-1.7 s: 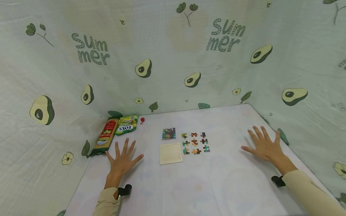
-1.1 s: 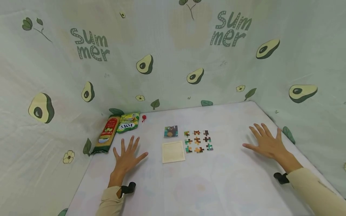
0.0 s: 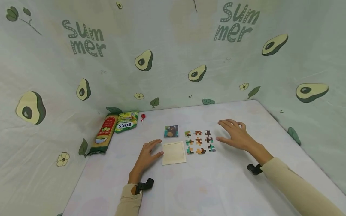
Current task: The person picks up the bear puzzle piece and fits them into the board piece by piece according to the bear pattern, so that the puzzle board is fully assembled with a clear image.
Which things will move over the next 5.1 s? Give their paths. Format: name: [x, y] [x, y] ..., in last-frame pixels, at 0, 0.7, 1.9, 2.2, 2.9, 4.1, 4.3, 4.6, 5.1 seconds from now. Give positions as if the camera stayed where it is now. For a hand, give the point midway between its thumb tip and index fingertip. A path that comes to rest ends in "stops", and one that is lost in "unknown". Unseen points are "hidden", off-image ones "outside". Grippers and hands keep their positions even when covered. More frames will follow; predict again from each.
right hand: [220, 131] [206, 130] [192, 132] [190, 133] [188, 133] [189, 131] [189, 131] [189, 131] [187, 134]

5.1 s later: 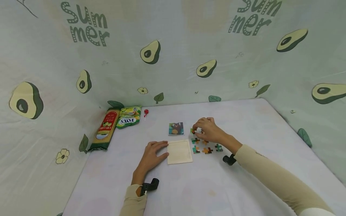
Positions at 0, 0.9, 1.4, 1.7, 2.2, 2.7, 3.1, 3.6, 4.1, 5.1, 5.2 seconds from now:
yellow-green corner puzzle piece: [193, 131] [187, 136] [185, 137] [183, 138] [180, 140] [178, 142] [176, 143] [174, 143] [173, 144] stops
right hand: [195, 133] [190, 138] [187, 140] [186, 141] [183, 143] [180, 144] [179, 145] [177, 145] [175, 147] stops

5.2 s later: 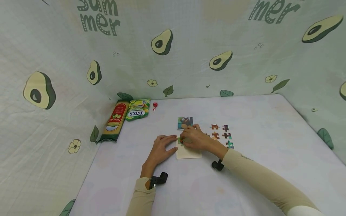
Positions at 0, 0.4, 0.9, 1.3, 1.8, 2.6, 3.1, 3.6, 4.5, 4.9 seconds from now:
right hand: [183, 143] [183, 144] [183, 142] [194, 135] [211, 130] [218, 129] [218, 129] [218, 130] [215, 131] [213, 133]

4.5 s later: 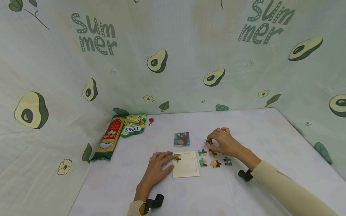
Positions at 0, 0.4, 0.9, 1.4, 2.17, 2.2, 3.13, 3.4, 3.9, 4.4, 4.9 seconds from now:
reddish-brown bear face puzzle piece: [209, 142] [207, 145] [201, 148] [196, 151] [191, 153] [191, 153] [185, 154] [184, 155] [182, 155] [181, 155] [184, 155]
left hand: [175, 163] [175, 163] [175, 163] [175, 162] [175, 162] [175, 162] [175, 162] [175, 162] [175, 161] [178, 155] [183, 159]
right hand: [211, 145] [208, 147] [203, 151] [198, 154] [192, 156] [191, 156] [187, 156] [185, 157] [184, 158] [186, 158] [191, 154]

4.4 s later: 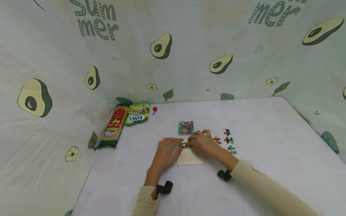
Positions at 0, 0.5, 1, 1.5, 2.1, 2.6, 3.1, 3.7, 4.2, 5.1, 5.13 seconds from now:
dark purple corner puzzle piece: [227, 132] [227, 132] [227, 132] [227, 132] [228, 131] [227, 130] [226, 128] [220, 132] [215, 134] [205, 138] [205, 138]
right hand: [190, 148] [196, 144] [218, 125] [232, 128] [231, 132] [231, 131] [228, 129] [223, 133] [217, 136] [207, 139] [207, 140]

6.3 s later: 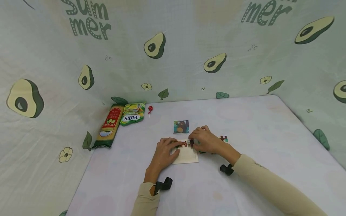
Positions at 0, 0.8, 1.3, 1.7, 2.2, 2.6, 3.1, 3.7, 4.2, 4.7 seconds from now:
teal and brown edge puzzle piece: [202, 140] [202, 140] [202, 140] [201, 140] [201, 139] [201, 137] [196, 139] [189, 144] [184, 146] [180, 147]
left hand: [182, 148] [183, 147] [190, 149] [188, 148] [181, 149] [180, 150] stops
right hand: [192, 144] [192, 146] [205, 141] [204, 141] [203, 141] [204, 139] [198, 141] [191, 146] [186, 148] [182, 149]

